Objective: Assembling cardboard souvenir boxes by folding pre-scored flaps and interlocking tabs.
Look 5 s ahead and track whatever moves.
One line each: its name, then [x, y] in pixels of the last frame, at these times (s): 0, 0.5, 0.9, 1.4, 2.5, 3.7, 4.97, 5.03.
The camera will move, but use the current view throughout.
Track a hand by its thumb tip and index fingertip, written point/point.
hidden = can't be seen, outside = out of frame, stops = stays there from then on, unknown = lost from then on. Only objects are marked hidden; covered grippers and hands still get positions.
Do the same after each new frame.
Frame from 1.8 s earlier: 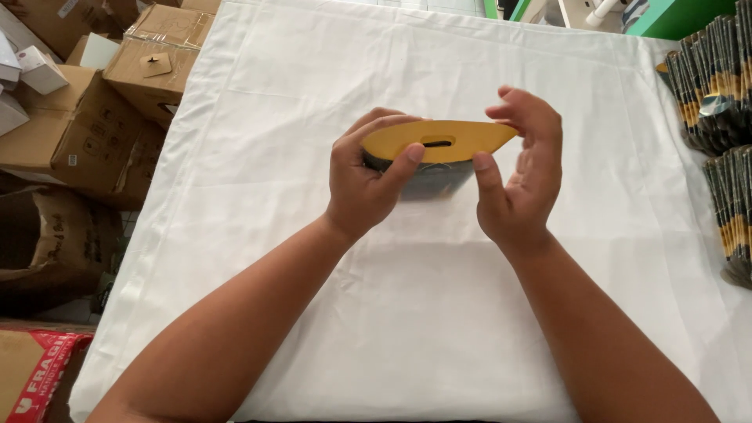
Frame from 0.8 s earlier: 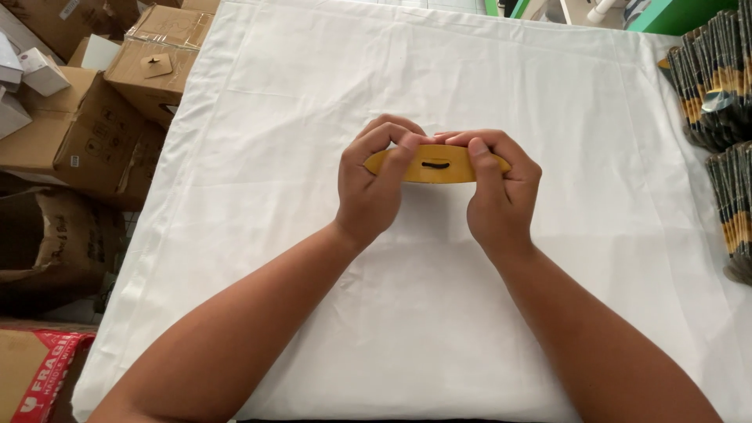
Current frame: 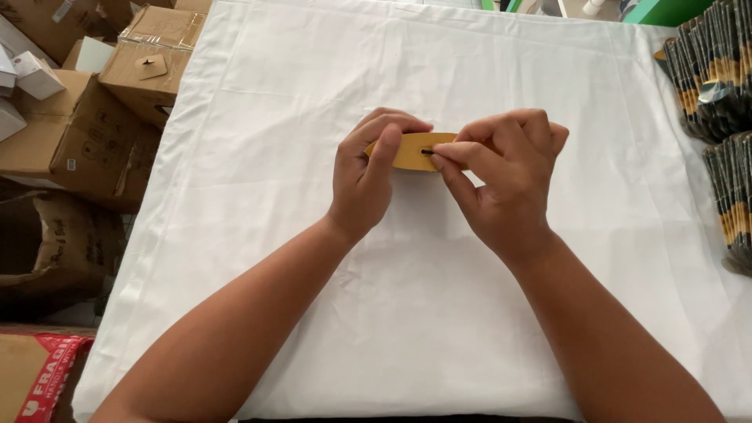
green and yellow souvenir box: [421, 155] [427, 179] [437, 163] [414, 139] [448, 134] [57, 261] hidden hidden
left hand: [405, 134]/[423, 126] [428, 177]/[418, 138] [420, 166]/[422, 110] [395, 125]/[380, 70] [394, 145]/[407, 94] outside [423, 179]/[409, 182] [425, 181]/[410, 182]
right hand: [438, 145]/[444, 153] [461, 133]/[443, 77] [502, 19]/[497, 12] [500, 122]/[492, 90] [501, 114]/[488, 135] [493, 141]/[469, 141] outside outside

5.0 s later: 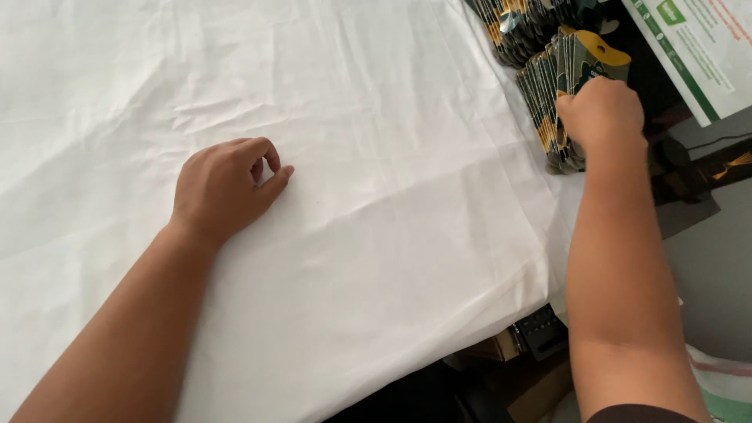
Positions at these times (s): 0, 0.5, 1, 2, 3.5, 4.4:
green and yellow souvenir box: [591, 71] [606, 57] [455, 28] [239, 146] [238, 122] [228, 139]
left hand: [281, 171]/[266, 177] [280, 170]/[265, 178] [241, 121]/[253, 139] [64, 108]/[131, 146] [226, 203]/[170, 69] [200, 172]/[97, 104]
right hand: [561, 96]/[587, 131] [620, 81]/[627, 94] outside [271, 118]/[259, 121] [245, 213]/[231, 178] [265, 146]/[261, 97]

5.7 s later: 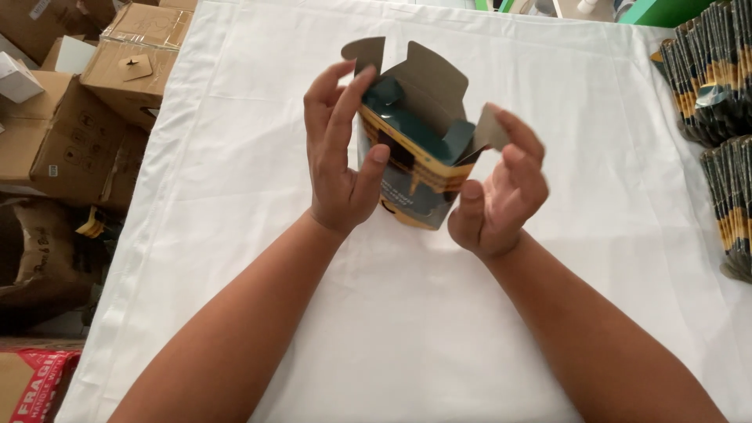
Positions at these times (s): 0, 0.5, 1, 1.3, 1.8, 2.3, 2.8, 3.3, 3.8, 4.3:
green and yellow souvenir box: [416, 150] [424, 136] [432, 145] [430, 146] [429, 152] [424, 149] [440, 140] [411, 150] [409, 121] [436, 104]
left hand: [378, 143]/[368, 75] [418, 188]/[430, 134] [417, 178]/[428, 143] [407, 174]/[417, 152] [409, 178]/[408, 163] [368, 131]/[357, 61] [421, 166]/[403, 94] [423, 205]/[394, 139] [409, 175]/[413, 141] [428, 165]/[426, 149]
right hand: [475, 186]/[509, 154] [441, 184]/[471, 148] [446, 183]/[464, 143] [444, 183]/[447, 143] [442, 176]/[452, 167] [429, 178]/[477, 160] [474, 136]/[456, 130] [425, 170]/[433, 172] [428, 145]/[426, 141] [438, 144]/[445, 138]

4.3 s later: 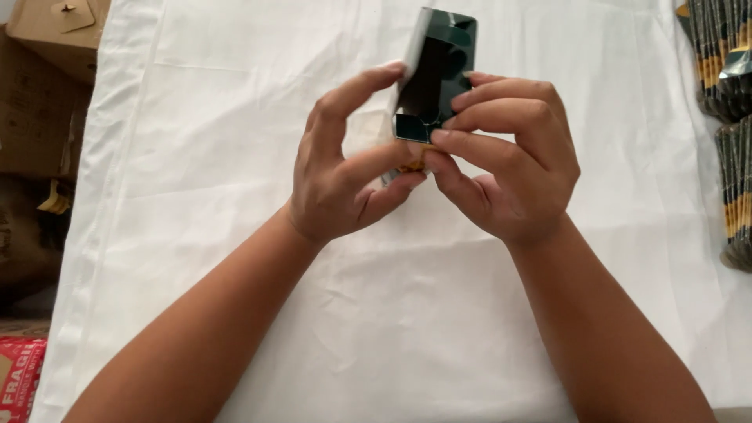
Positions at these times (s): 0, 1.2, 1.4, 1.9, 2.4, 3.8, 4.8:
green and yellow souvenir box: [430, 94] [444, 133] [444, 134] [449, 139] [437, 133] [437, 143] [415, 107]
left hand: [419, 167]/[416, 145] [397, 178]/[407, 145] [399, 172]/[403, 142] [402, 179]/[409, 145] [411, 157]/[413, 107] [437, 160]/[447, 165] [369, 98]/[346, 62]
right hand: [431, 146]/[440, 139] [448, 143]/[452, 132] [456, 131]/[449, 130] [458, 149]/[459, 163] [435, 152]/[434, 110] [449, 169]/[448, 131] [421, 187]/[442, 83]

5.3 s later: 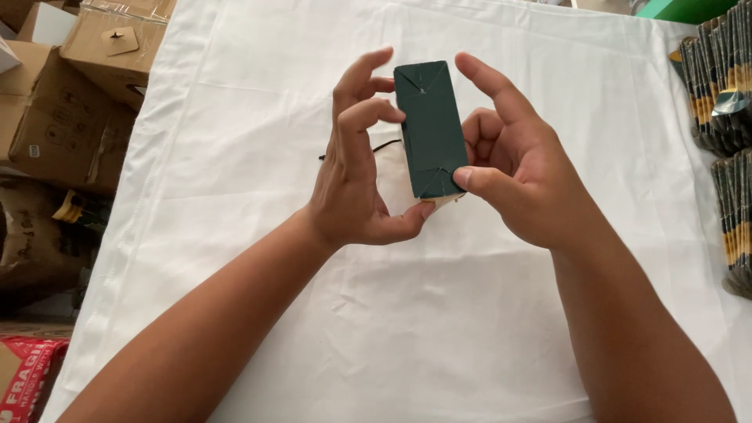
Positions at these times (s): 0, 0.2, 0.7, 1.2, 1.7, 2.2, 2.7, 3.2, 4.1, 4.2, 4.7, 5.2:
green and yellow souvenir box: [429, 133] [438, 139] [454, 179] [424, 130] [439, 147] [434, 139] [426, 122] [437, 124] [440, 43] [448, 45] [431, 127] [423, 134]
left hand: [434, 196]/[399, 119] [442, 211]/[418, 136] [441, 238]/[443, 196] [420, 196]/[408, 140] [434, 204]/[410, 167] [442, 201]/[418, 161] [410, 140]/[377, 67] [408, 139]/[415, 124] [382, 109]/[355, 66] [392, 115]/[365, 81] [449, 192]/[387, 68] [437, 172]/[387, 90]
right hand: [460, 170]/[460, 59] [460, 184]/[453, 67] [503, 105]/[489, 119] [439, 201]/[435, 91] [455, 142]/[477, 111] [444, 149]/[452, 109] [453, 148]/[493, 73] [461, 144]/[475, 95] [426, 162]/[426, 173] [456, 118]/[452, 97] [455, 157]/[460, 75] [556, 50]/[564, 52]

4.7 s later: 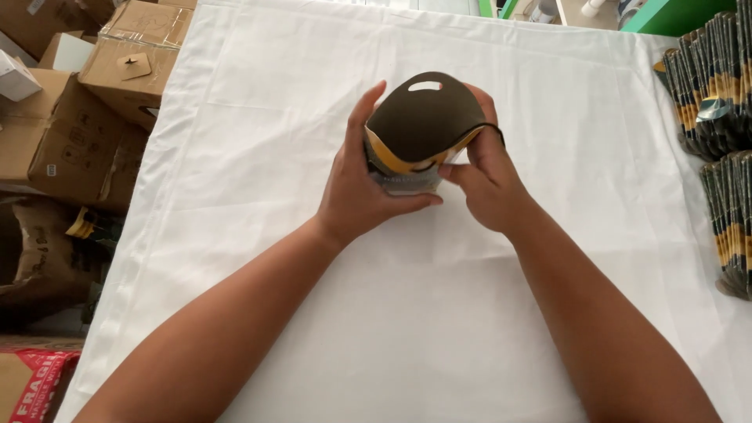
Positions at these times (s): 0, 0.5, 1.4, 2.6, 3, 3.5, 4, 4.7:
green and yellow souvenir box: [421, 139] [413, 145] [414, 152] [421, 147] [415, 146] [407, 132] [416, 165] [417, 151]
left hand: [440, 199]/[378, 86] [428, 180]/[379, 105] [423, 179]/[413, 142] [386, 135]/[378, 126] [421, 177]/[378, 77] [404, 165]/[403, 94] [398, 131]/[400, 127] [388, 138]/[400, 131]
right hand: [445, 165]/[446, 90] [530, 66]/[537, 68] [459, 136]/[457, 123] [466, 135]/[478, 111] [448, 153]/[512, 99] [456, 146]/[517, 82] [475, 126]/[444, 115] [482, 127]/[438, 117]

